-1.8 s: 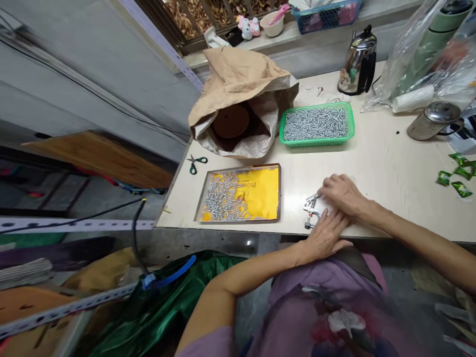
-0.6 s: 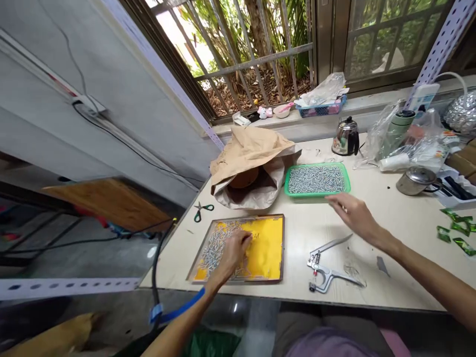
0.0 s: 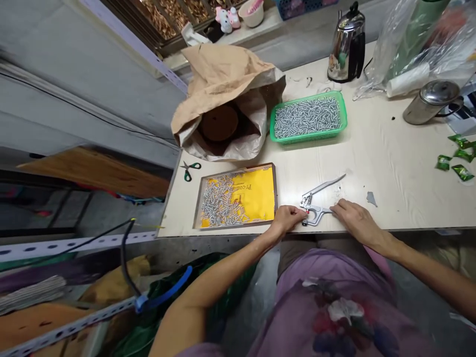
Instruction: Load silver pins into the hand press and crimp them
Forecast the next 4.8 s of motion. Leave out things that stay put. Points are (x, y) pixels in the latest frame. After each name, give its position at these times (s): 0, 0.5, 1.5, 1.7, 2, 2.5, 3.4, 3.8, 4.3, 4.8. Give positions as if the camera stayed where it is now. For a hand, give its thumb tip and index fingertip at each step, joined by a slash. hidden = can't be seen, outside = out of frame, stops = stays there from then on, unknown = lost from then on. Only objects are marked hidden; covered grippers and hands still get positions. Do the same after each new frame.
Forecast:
silver hand press pliers: (318, 204) (317, 205) (332, 206) (331, 206) (330, 207) (318, 202) (315, 209) stops
left hand: (310, 212)/(305, 219) (310, 216)/(303, 222) (327, 212)/(334, 193) (327, 212)/(330, 201) (328, 210)/(327, 207) (343, 235)/(343, 215) (233, 190)/(237, 195) (264, 195)/(265, 196) (307, 216)/(304, 219) (308, 218)/(303, 221)
right hand: (336, 211)/(333, 215) (333, 212)/(331, 207) (336, 211)/(330, 190) (337, 209)/(335, 200) (338, 207)/(335, 210) (337, 182)/(337, 185) (296, 136)/(293, 138) (298, 138)/(292, 141) (337, 215)/(332, 215) (333, 215)/(332, 206)

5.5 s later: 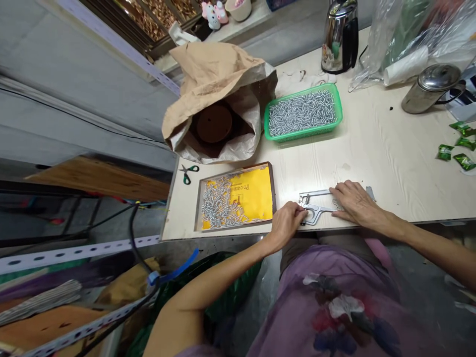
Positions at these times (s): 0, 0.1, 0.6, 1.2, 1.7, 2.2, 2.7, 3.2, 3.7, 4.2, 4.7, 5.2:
silver hand press pliers: (317, 204) (320, 202) (331, 201) (328, 195) (313, 193) (311, 194) (307, 200) (307, 200) (315, 196) (315, 198) stops
left hand: (306, 210)/(303, 213) (317, 212)/(315, 205) (328, 206)/(330, 194) (328, 197)/(327, 188) (347, 221)/(347, 202) (246, 193)/(251, 190) (239, 173)/(241, 178) (233, 178)/(239, 179) (301, 204)/(297, 206) (310, 207)/(305, 212) stops
right hand: (333, 208)/(329, 195) (333, 209)/(329, 195) (335, 203)/(333, 194) (333, 193)/(330, 187) (328, 171)/(326, 173) (305, 205)/(302, 214) (281, 115)/(281, 111) (311, 182)/(305, 186) (334, 204)/(328, 204) (338, 204)/(333, 206) (339, 204)/(333, 208) (324, 205)/(318, 177)

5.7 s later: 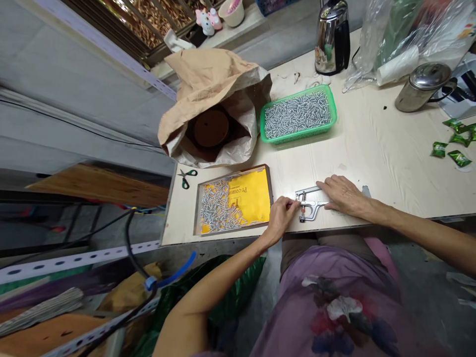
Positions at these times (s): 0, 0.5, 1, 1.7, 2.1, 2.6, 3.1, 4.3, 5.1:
silver hand press pliers: (312, 200) (330, 197) (330, 202) (310, 199) (308, 200) (312, 205) stops
left hand: (300, 202)/(297, 209) (326, 206)/(330, 184) (332, 206)/(327, 206) (348, 234)/(346, 210) (280, 209)/(283, 203) (234, 174)/(236, 172) (241, 195)/(226, 189) (252, 191)/(254, 192) (306, 214)/(300, 217)
right hand: (325, 203)/(318, 187) (335, 206)/(334, 188) (335, 202)/(335, 206) (325, 176)/(322, 177) (296, 211)/(302, 215) (307, 105)/(308, 109) (282, 171)/(278, 167) (325, 209)/(320, 209) (337, 208)/(334, 213)

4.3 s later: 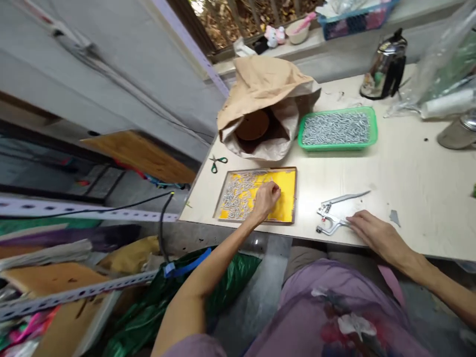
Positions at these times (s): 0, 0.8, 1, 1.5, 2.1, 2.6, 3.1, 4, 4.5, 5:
silver hand press pliers: (335, 215) (336, 215) (336, 215) (336, 215) (355, 217) (357, 221) (358, 225) (332, 214) (326, 220) (326, 220)
left hand: (278, 190)/(280, 192) (328, 225)/(322, 226) (326, 227)/(321, 227) (327, 226)/(321, 227) (352, 227)/(360, 209) (356, 230)/(351, 223) (353, 227)/(350, 229) (280, 194)/(283, 196) (272, 202)/(272, 206) (269, 200)/(272, 201)
right hand: (354, 224)/(346, 223) (362, 227)/(357, 231) (359, 228)/(357, 230) (355, 222)/(351, 196) (359, 227)/(355, 202) (364, 229)/(361, 221) (364, 227)/(361, 231) (319, 223)/(319, 231) (334, 172)/(332, 172) (316, 164)/(310, 162)

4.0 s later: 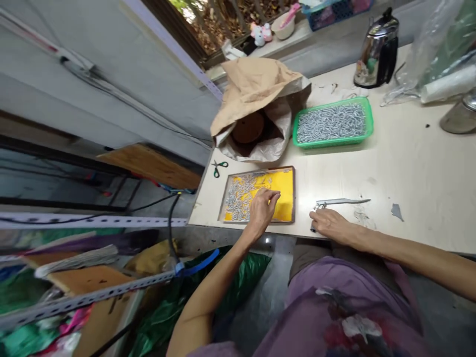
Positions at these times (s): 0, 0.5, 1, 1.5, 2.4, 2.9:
silver hand press pliers: (329, 211) (320, 217) (320, 217) (320, 217) (316, 217) (334, 210)
left hand: (275, 194)/(280, 196) (271, 203)/(271, 206) (267, 201)/(270, 202) (269, 198)/(267, 199) (304, 218)/(300, 217) (326, 218)/(319, 221)
right hand: (317, 220)/(318, 228) (325, 169)/(324, 170) (307, 162)/(302, 161) (263, 196)/(266, 199) (321, 212)/(320, 214) (354, 213)/(352, 219)

